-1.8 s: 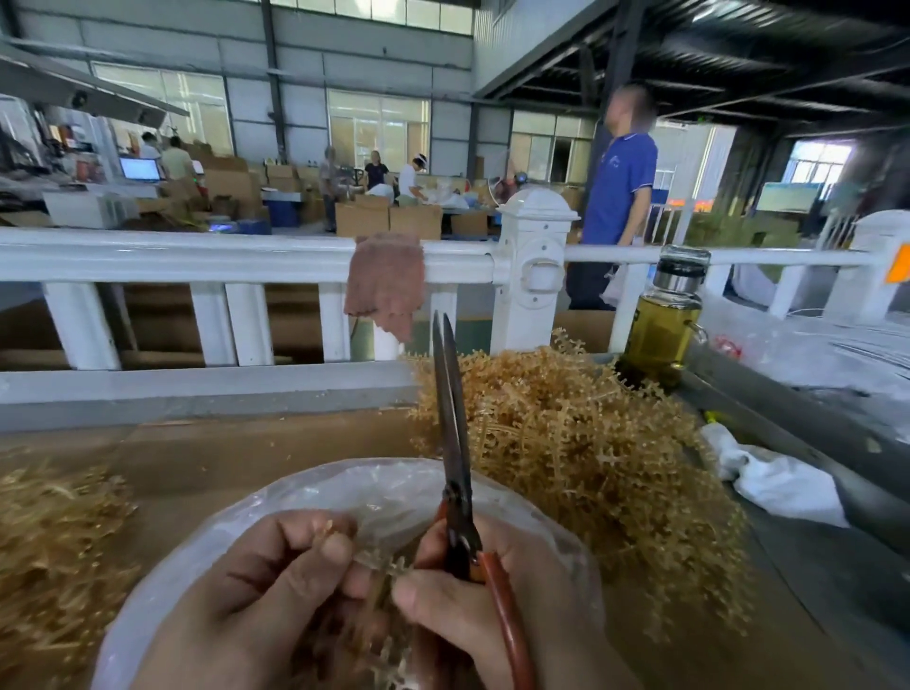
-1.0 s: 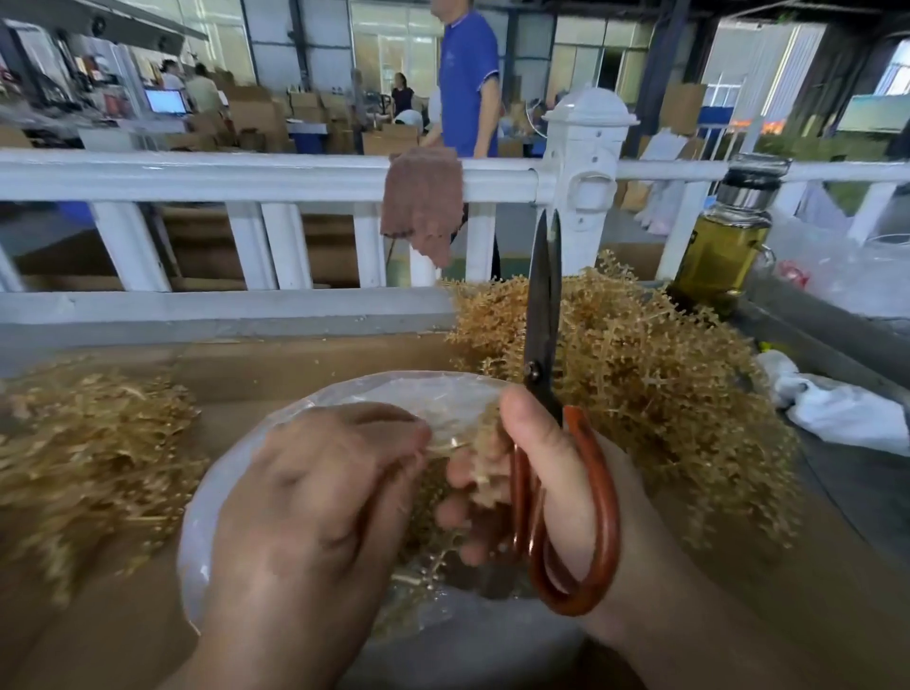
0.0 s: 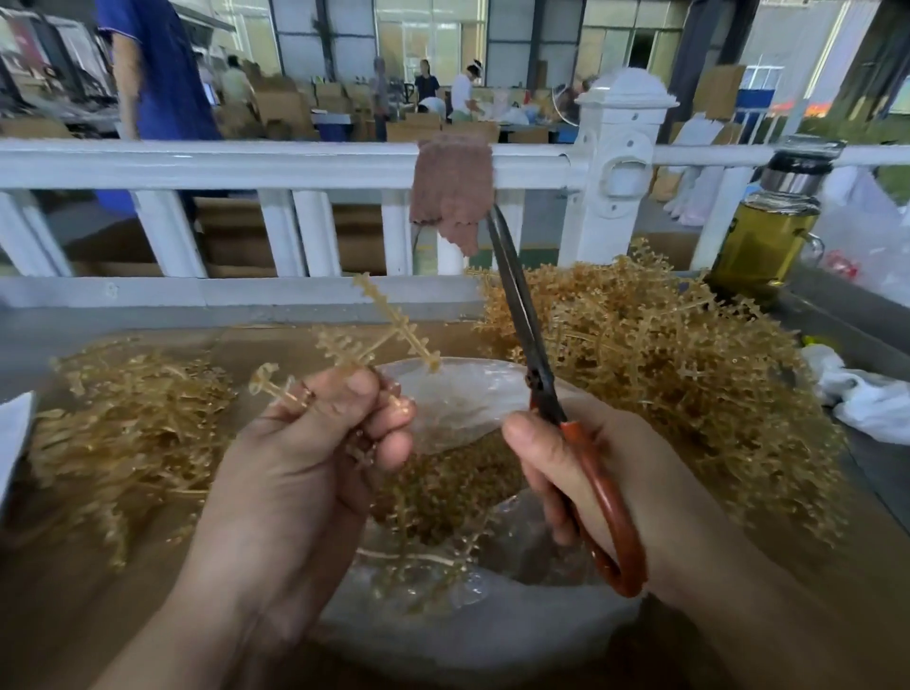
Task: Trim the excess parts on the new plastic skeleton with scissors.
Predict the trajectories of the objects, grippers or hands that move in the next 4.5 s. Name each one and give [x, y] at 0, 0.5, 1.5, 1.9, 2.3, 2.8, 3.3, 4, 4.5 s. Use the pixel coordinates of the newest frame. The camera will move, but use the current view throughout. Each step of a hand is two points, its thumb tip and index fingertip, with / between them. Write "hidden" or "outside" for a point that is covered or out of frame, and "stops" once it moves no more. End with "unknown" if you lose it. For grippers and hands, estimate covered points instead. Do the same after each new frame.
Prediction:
red-handled scissors: [549, 405] [520, 461] [497, 478] [492, 479] [493, 477] [494, 476] [491, 477] stops
golden plastic branch skeleton: [355, 363] [293, 345] [292, 332] [314, 344] [336, 354] stops
left hand: [376, 380]/[385, 385] [325, 364]/[316, 368] [302, 360]/[291, 363] [330, 369]/[322, 372] [346, 381]/[353, 378] [351, 383]/[358, 383] [351, 384]/[355, 384] [348, 381]/[349, 387] [345, 377]/[346, 381]
right hand: [506, 422]/[514, 464] [472, 495]/[526, 492] [450, 528]/[523, 517] [442, 529]/[498, 508] [448, 528]/[531, 515] [451, 527]/[528, 515] [454, 528]/[517, 518] [450, 518]/[517, 517] [446, 513]/[520, 519]

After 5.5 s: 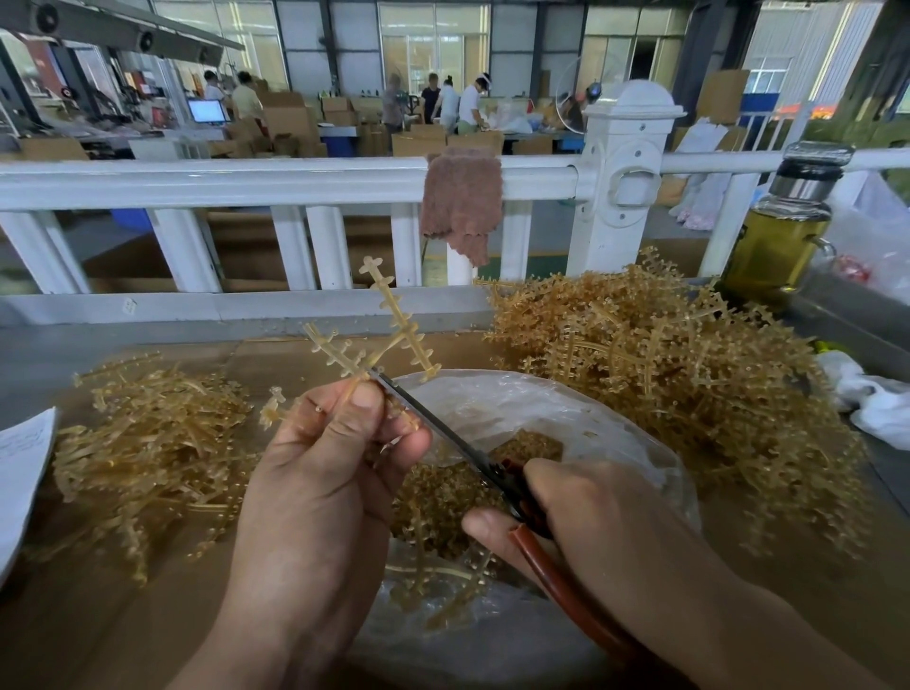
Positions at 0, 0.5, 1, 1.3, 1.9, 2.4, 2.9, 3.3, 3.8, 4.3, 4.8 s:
left hand: [372, 393]/[373, 397] [378, 386]/[365, 394] [352, 387]/[361, 390] [354, 385]/[356, 394] [345, 387]/[353, 392] [352, 397]/[349, 399] [396, 395]/[373, 390] [364, 396]/[348, 395] [377, 387]/[354, 388] [370, 383]/[351, 387] [364, 385]/[349, 391]
right hand: [487, 537]/[536, 530] [474, 532]/[546, 527] [473, 528]/[554, 531] [472, 532]/[553, 534] [468, 532]/[527, 536] [464, 543]/[538, 541] [480, 524]/[559, 525] [499, 531]/[568, 515] [490, 535]/[562, 519] [479, 531]/[553, 525] [484, 530]/[564, 527]

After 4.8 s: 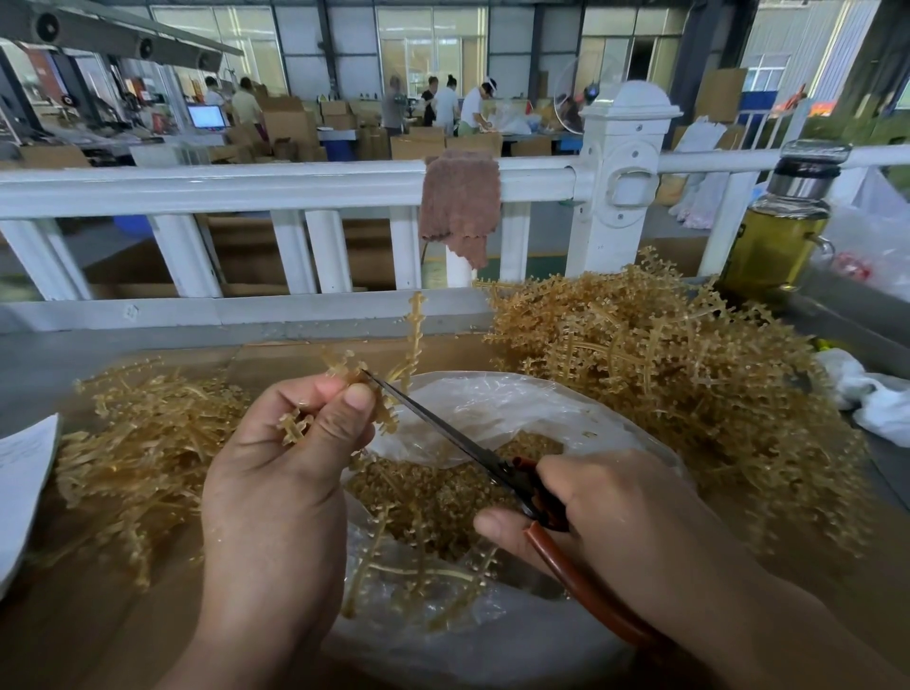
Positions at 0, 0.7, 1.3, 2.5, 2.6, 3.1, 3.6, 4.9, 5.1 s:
red-handled scissors: [518, 484] [513, 484] [512, 484] [510, 484] [510, 483] [509, 485] [536, 480] [596, 410] [557, 440]
golden plastic branch skeleton: [358, 376] [368, 382] [369, 384] [375, 387] [373, 387] [373, 390] [374, 397] [384, 369] [359, 359]
left hand: [364, 389]/[349, 396] [379, 408]/[358, 405] [394, 408]/[366, 404] [370, 402]/[370, 404] [373, 404]/[372, 404] [370, 400]/[370, 403] [355, 389]/[370, 407] [390, 393]/[382, 406] [368, 378]/[359, 396]
right hand: [484, 533]/[565, 529] [478, 536]/[561, 524] [478, 537]/[560, 529] [470, 533]/[561, 529] [472, 532]/[562, 529] [474, 532]/[562, 533] [488, 506]/[531, 513] [542, 421]/[537, 441] [512, 468]/[530, 453]

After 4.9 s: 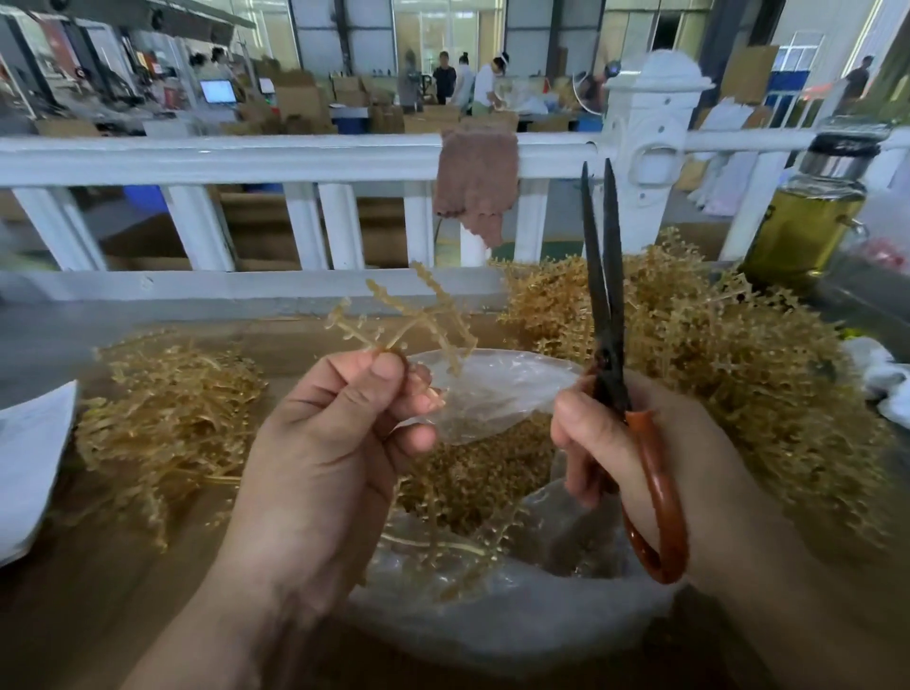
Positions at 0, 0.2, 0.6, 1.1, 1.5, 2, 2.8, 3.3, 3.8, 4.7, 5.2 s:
red-handled scissors: [616, 387] [574, 417] [533, 460] stops
golden plastic branch skeleton: [398, 339] [374, 328] [339, 301] [368, 314] [386, 320] stops
left hand: [404, 364]/[396, 377] [382, 347]/[373, 366] [329, 340]/[325, 352] [355, 351]/[363, 369] [373, 359]/[372, 377] [372, 364]/[374, 374] [372, 365]/[374, 374] [368, 362]/[370, 376] stops
right hand: [561, 396]/[551, 418] [530, 441]/[544, 431] [489, 500]/[531, 468] [490, 509]/[554, 502] [489, 501]/[568, 495] [494, 501]/[572, 499] [496, 507]/[571, 500] [494, 509]/[573, 501] [491, 507]/[573, 496] [491, 499]/[563, 494] [492, 501]/[563, 495]

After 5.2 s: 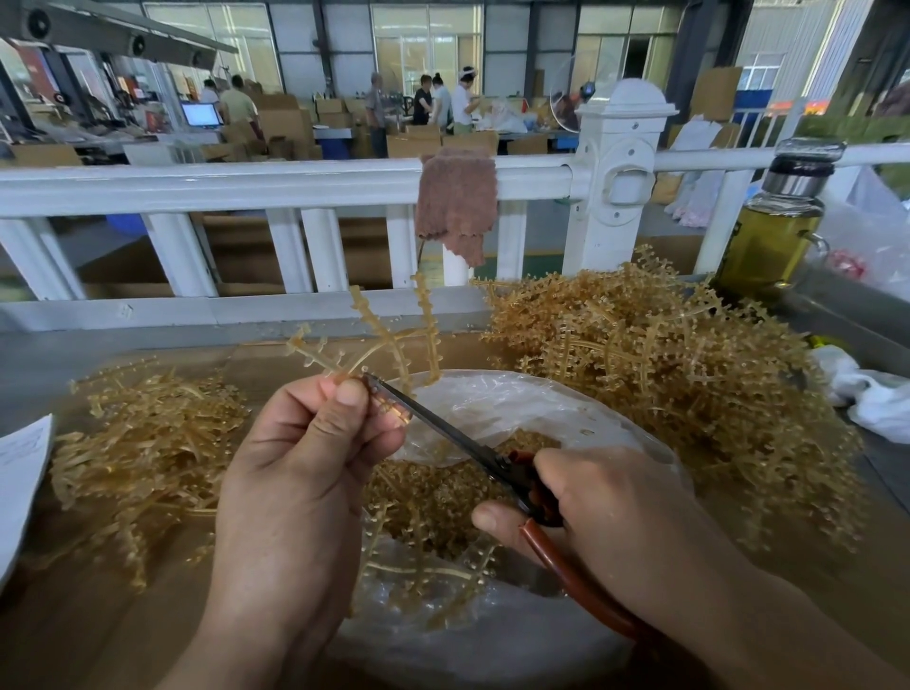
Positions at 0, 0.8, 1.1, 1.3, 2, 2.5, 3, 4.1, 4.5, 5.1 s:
red-handled scissors: [516, 482] [521, 480] [520, 480] [520, 481] [520, 485] [563, 436] [614, 393] hidden hidden [526, 474]
golden plastic branch skeleton: [367, 353] [378, 355] [377, 353] [377, 355] [380, 356] [452, 418] [503, 443] [389, 386] [384, 389] [386, 394]
left hand: [352, 391]/[355, 410] [365, 398]/[367, 406] [363, 398]/[365, 407] [363, 396]/[365, 406] [361, 393]/[365, 406] [412, 454]/[436, 436] [523, 461]/[480, 457] [364, 398]/[372, 414] [358, 396]/[365, 406] [367, 391]/[373, 399]
right hand: [477, 525]/[548, 514] [478, 524]/[560, 510] [479, 529]/[553, 512] [487, 534]/[552, 511] [484, 521]/[559, 523] [493, 444]/[502, 455] [542, 422]/[538, 442] unknown

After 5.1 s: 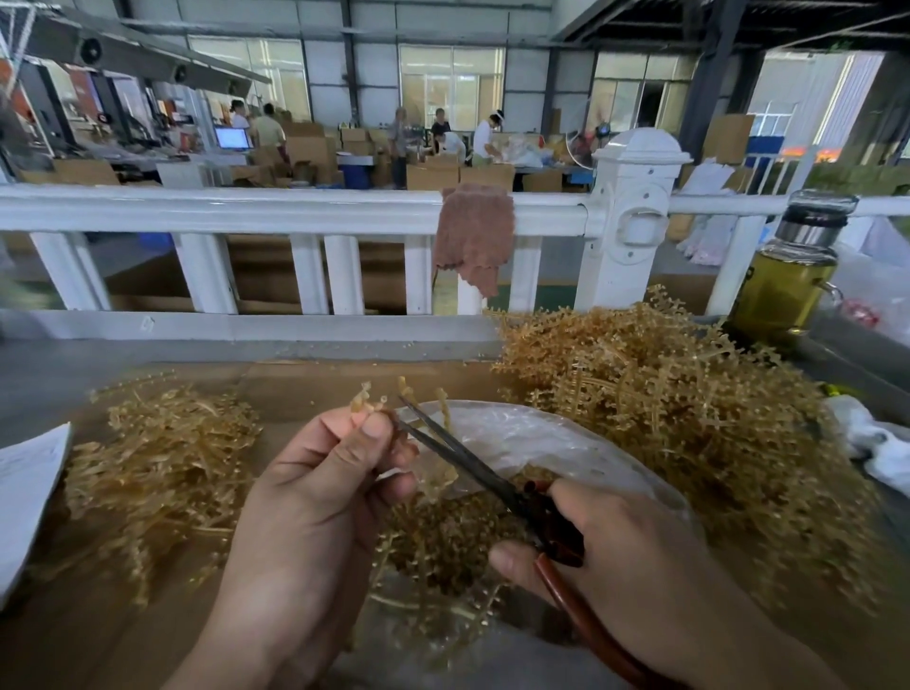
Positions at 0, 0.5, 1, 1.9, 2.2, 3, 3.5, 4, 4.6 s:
golden plastic branch skeleton: [401, 427] [399, 434] [400, 433] [414, 434] [412, 433] [407, 438] [428, 439] [426, 441] [424, 449]
left hand: [383, 423]/[388, 432] [386, 426]/[397, 433] [402, 428]/[399, 436] [387, 429]/[396, 453] [385, 429]/[394, 451] [399, 419]/[386, 454] [411, 441]/[414, 466] [411, 442]/[413, 465] [390, 425]/[382, 414]
right hand: [479, 557]/[509, 525] [488, 552]/[556, 550] [492, 566]/[522, 537] [495, 557]/[563, 548] [498, 558]/[560, 548] [490, 564]/[563, 558] [490, 563]/[555, 553] [490, 574]/[507, 540] [484, 566]/[567, 557]

